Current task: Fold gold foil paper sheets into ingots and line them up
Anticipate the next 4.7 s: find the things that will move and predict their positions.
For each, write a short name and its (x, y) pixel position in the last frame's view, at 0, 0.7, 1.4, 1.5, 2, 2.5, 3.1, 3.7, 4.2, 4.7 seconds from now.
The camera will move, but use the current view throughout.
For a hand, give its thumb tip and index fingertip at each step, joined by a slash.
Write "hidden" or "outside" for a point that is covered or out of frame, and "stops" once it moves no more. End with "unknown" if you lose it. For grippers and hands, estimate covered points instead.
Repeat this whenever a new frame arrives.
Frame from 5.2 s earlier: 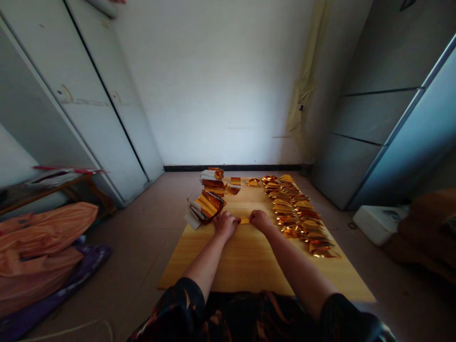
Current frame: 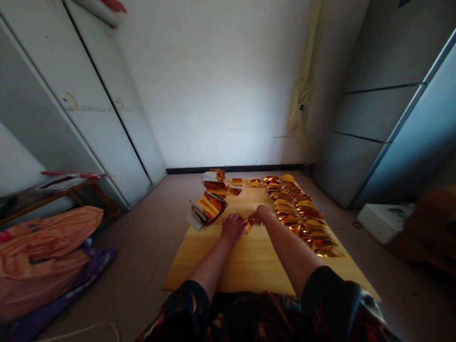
left hand: (246, 227)/(248, 222) (247, 227)/(248, 222) (248, 231)/(248, 224) (247, 229)/(247, 223) (244, 225)/(247, 223) (241, 223)/(242, 222) stops

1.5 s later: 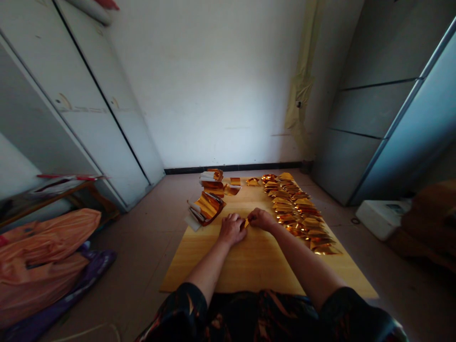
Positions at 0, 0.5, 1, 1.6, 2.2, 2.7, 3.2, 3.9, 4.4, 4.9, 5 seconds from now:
left hand: (245, 229)/(246, 223) (242, 224)/(245, 222) (240, 222)/(241, 222) (238, 223)/(241, 218) (236, 223)/(239, 218) (237, 222)/(238, 224) (238, 224)/(238, 223) (236, 225)/(237, 223) stops

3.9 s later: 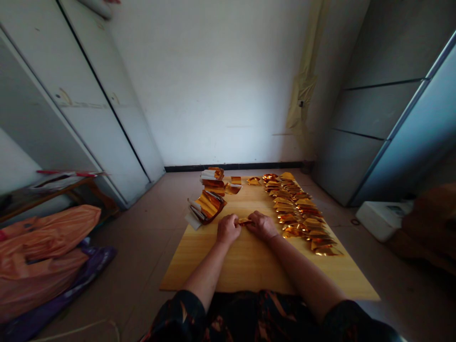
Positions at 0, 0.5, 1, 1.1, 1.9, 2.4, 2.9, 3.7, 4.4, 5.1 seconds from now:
gold foil paper ingot: (244, 221) (244, 222) (244, 222) (244, 222) (245, 218) (253, 196) (256, 187) stops
left hand: (236, 224)/(238, 222) (237, 226)/(239, 222) (234, 228)/(239, 222) (234, 227)/(239, 223) (235, 221)/(238, 219) (246, 199)/(248, 199) (250, 191)/(253, 192) (250, 189)/(253, 190) (255, 196)/(257, 190) (261, 195)/(258, 188)
right hand: (248, 224)/(249, 222) (252, 225)/(249, 222) (254, 224)/(249, 221) (254, 223)/(249, 221) (256, 221)/(251, 217) (260, 220)/(255, 220) (257, 226)/(253, 228) stops

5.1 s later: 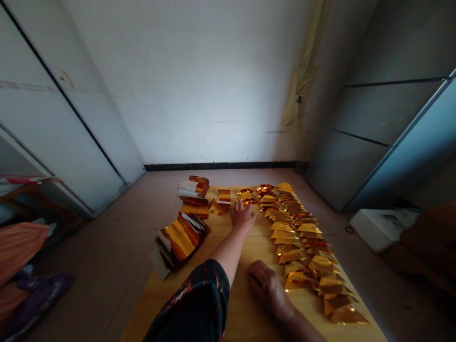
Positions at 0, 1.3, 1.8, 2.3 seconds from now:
left hand: (255, 214)/(251, 204) (201, 234)/(193, 231) (195, 235)/(193, 219) unknown

